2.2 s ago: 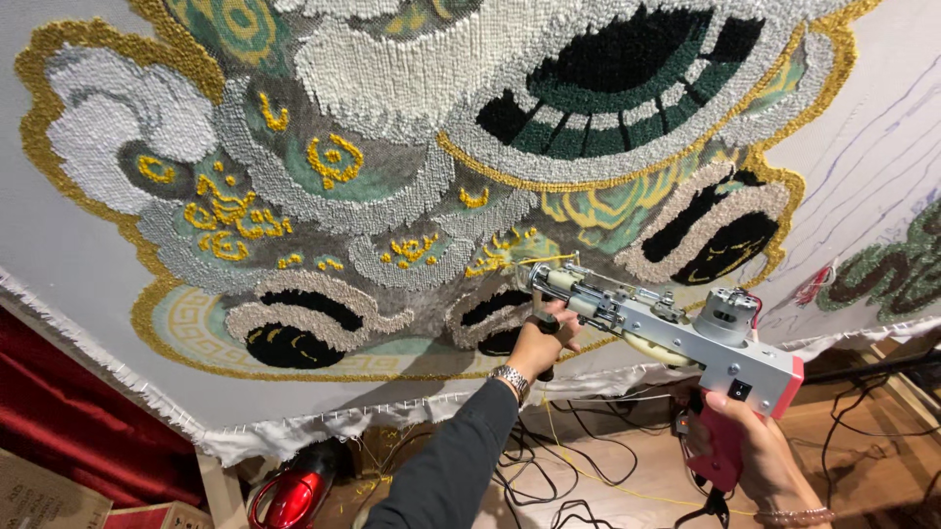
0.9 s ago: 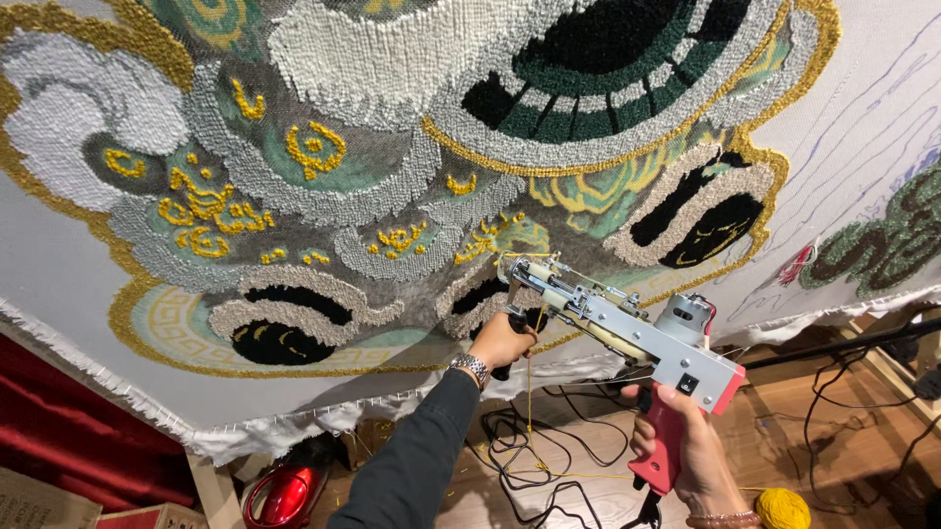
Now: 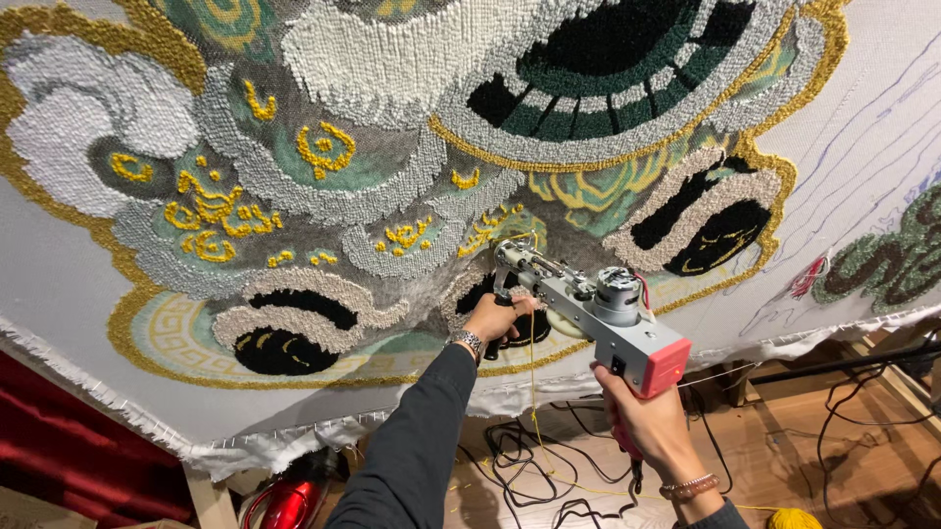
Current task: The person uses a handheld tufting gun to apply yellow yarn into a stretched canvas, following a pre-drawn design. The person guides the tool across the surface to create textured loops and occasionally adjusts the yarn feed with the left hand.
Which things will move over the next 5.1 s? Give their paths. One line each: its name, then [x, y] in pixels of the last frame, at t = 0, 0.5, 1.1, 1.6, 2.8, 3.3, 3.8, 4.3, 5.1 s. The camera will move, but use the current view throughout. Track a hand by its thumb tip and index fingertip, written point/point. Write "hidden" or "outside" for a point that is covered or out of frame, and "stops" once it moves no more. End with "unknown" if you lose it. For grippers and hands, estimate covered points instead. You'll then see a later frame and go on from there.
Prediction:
grey and pink tufting gun: [603, 323] [607, 324] [673, 352] [657, 353] [607, 329] [639, 331] [678, 342] [685, 353] [674, 366]
yellow yarn strand: [532, 379] [532, 379] [532, 379] [532, 379] [532, 379] [532, 379] [532, 379] [532, 379] [633, 411]
left hand: [534, 301]/[531, 309] [532, 295]/[526, 310] [566, 327]/[567, 327] [559, 334]/[557, 342] [523, 299]/[517, 312] [546, 312]/[541, 297] [576, 322]/[567, 308] [576, 320]/[573, 309] [505, 272]/[494, 272]
right hand: [602, 373]/[602, 383] [604, 375]/[613, 401] [695, 407]/[654, 403] [677, 407]/[636, 406] [601, 374]/[591, 386] [649, 383]/[616, 385] [698, 400]/[651, 399] [710, 417]/[656, 406] [671, 430]/[647, 414]

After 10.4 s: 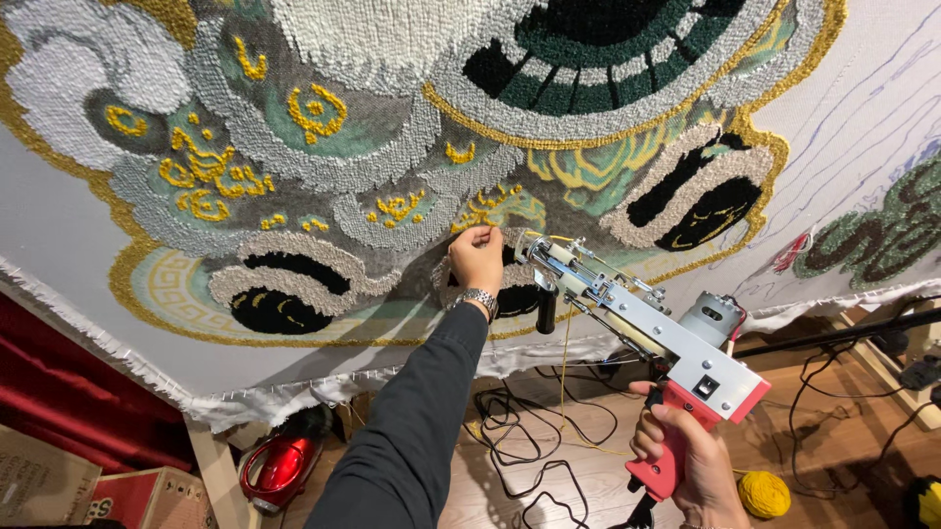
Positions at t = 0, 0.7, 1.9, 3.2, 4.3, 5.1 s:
grey and pink tufting gun: [668, 335] [672, 334] [672, 317] [632, 294] [603, 285] [609, 286]
yellow yarn strand: [565, 353] [567, 352] [537, 364] [537, 364] hidden hidden
left hand: [496, 227]/[490, 231] [503, 249]/[497, 252] [547, 327]/[552, 330] [532, 291]/[528, 297] [503, 269]/[493, 288] [511, 269]/[503, 290]
right hand: [661, 408]/[637, 389] [662, 405]/[639, 386] [675, 389]/[646, 374] [620, 359]/[600, 344] [583, 347]/[571, 342] [593, 353]/[581, 347]

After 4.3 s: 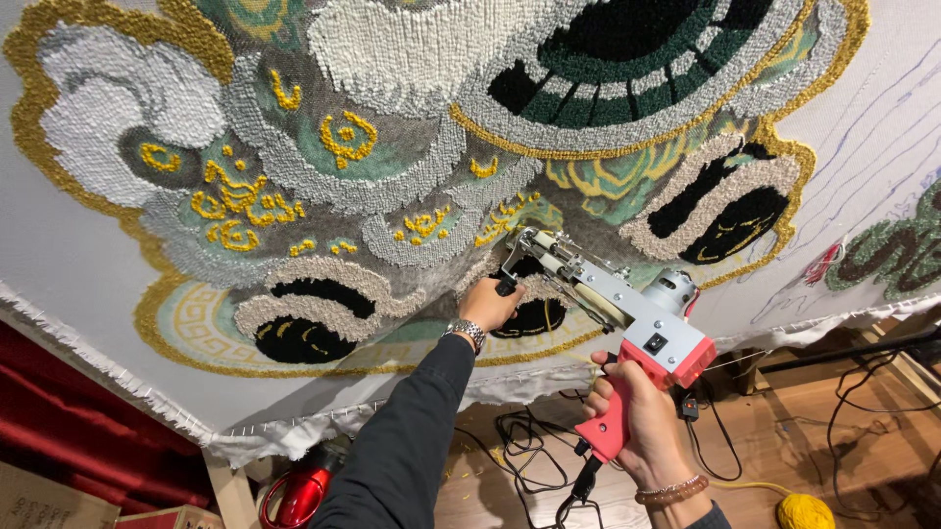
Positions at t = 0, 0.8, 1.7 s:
grey and pink tufting gun: [626, 303] [633, 304] [604, 323]
right hand: [612, 367]/[599, 362] [622, 372]/[609, 366] [607, 388]/[617, 363]

